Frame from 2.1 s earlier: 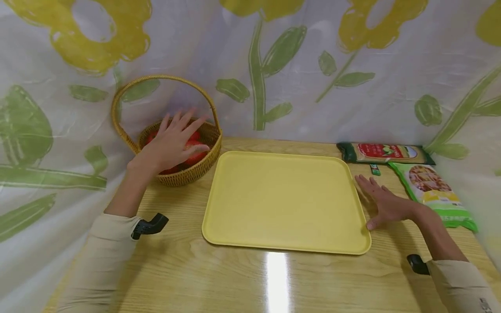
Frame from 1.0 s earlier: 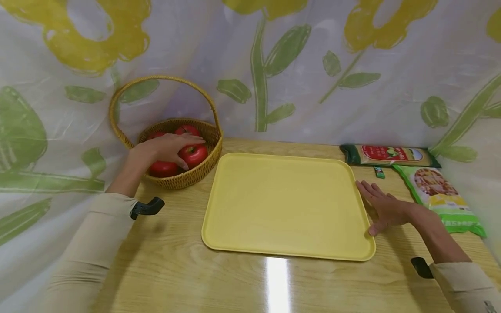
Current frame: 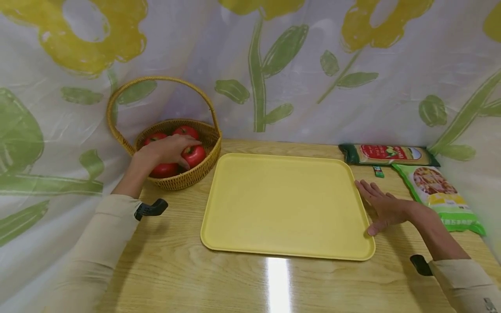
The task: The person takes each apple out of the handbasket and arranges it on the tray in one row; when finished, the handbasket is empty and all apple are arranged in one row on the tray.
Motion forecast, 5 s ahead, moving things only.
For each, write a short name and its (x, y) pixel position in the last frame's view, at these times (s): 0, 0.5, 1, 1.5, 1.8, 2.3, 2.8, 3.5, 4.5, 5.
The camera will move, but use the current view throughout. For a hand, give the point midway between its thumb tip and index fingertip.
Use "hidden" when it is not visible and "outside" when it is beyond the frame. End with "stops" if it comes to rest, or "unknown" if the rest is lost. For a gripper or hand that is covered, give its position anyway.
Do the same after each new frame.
red apple: (193, 155) (190, 149) (190, 142) (201, 142) (210, 144) (232, 151) (258, 152) (299, 161) (336, 181) (344, 184)
left hand: (191, 157) (189, 148) (189, 142) (200, 144) (210, 146) (232, 154) (258, 157) (299, 167) (335, 184) (344, 185)

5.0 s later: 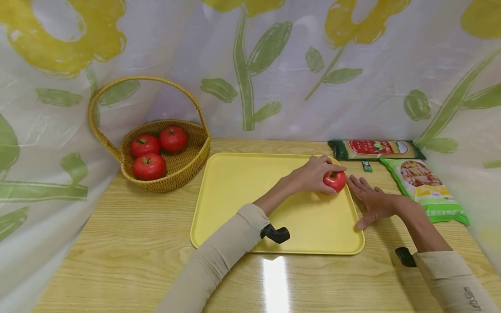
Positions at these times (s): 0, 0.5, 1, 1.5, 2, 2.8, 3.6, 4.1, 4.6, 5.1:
red apple: (333, 180) (344, 183) stops
left hand: (334, 181) (343, 183) (344, 183) (342, 180) (335, 172) (299, 161) (255, 151) (225, 142) (194, 144) (168, 147)

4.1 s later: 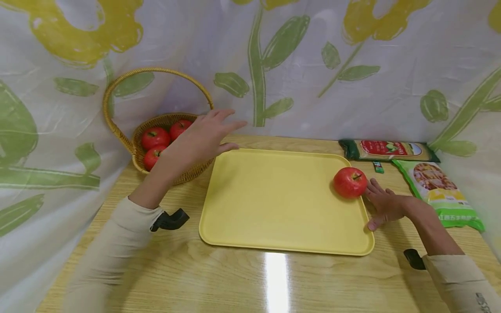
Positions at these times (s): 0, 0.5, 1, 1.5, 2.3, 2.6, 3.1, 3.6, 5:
left hand: (237, 138) (206, 139) (180, 141) (163, 147) (160, 154) (164, 156) stops

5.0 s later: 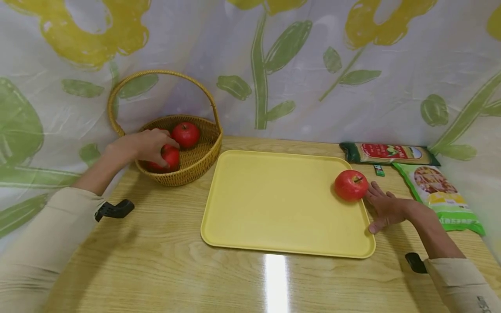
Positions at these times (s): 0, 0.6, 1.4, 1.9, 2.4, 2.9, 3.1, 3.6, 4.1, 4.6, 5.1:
red apple: (165, 158) (171, 150) (189, 151) (203, 153) (223, 152) (247, 155) (254, 157) (268, 163) (288, 171) (301, 172) (312, 180)
left hand: (169, 159) (176, 153) (192, 155) (206, 157) (224, 158) (248, 164) (254, 166) (267, 174) (288, 178) (302, 177) (314, 185)

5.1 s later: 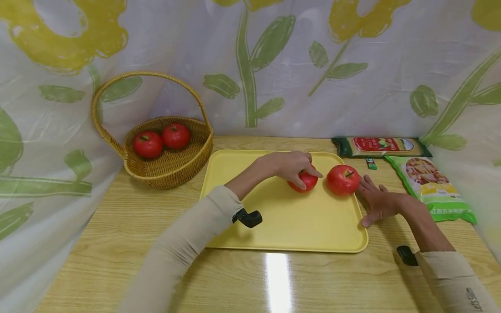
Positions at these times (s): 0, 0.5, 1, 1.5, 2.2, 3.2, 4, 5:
left hand: (306, 182) (310, 181) (310, 180) (310, 180) (314, 170) (300, 151) (263, 126) (200, 116)

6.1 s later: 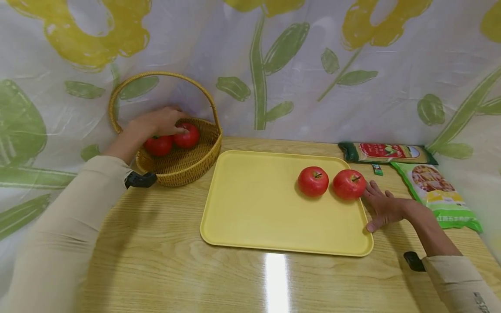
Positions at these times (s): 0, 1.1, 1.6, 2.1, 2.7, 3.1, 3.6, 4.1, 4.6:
red apple: (186, 136) (186, 136) (188, 136) (187, 135) (187, 131) (189, 129) (197, 134) (214, 143) (239, 151)
left hand: (186, 128) (179, 128) (188, 132) (188, 135) (189, 130) (190, 129) (199, 134) (214, 145) (237, 154)

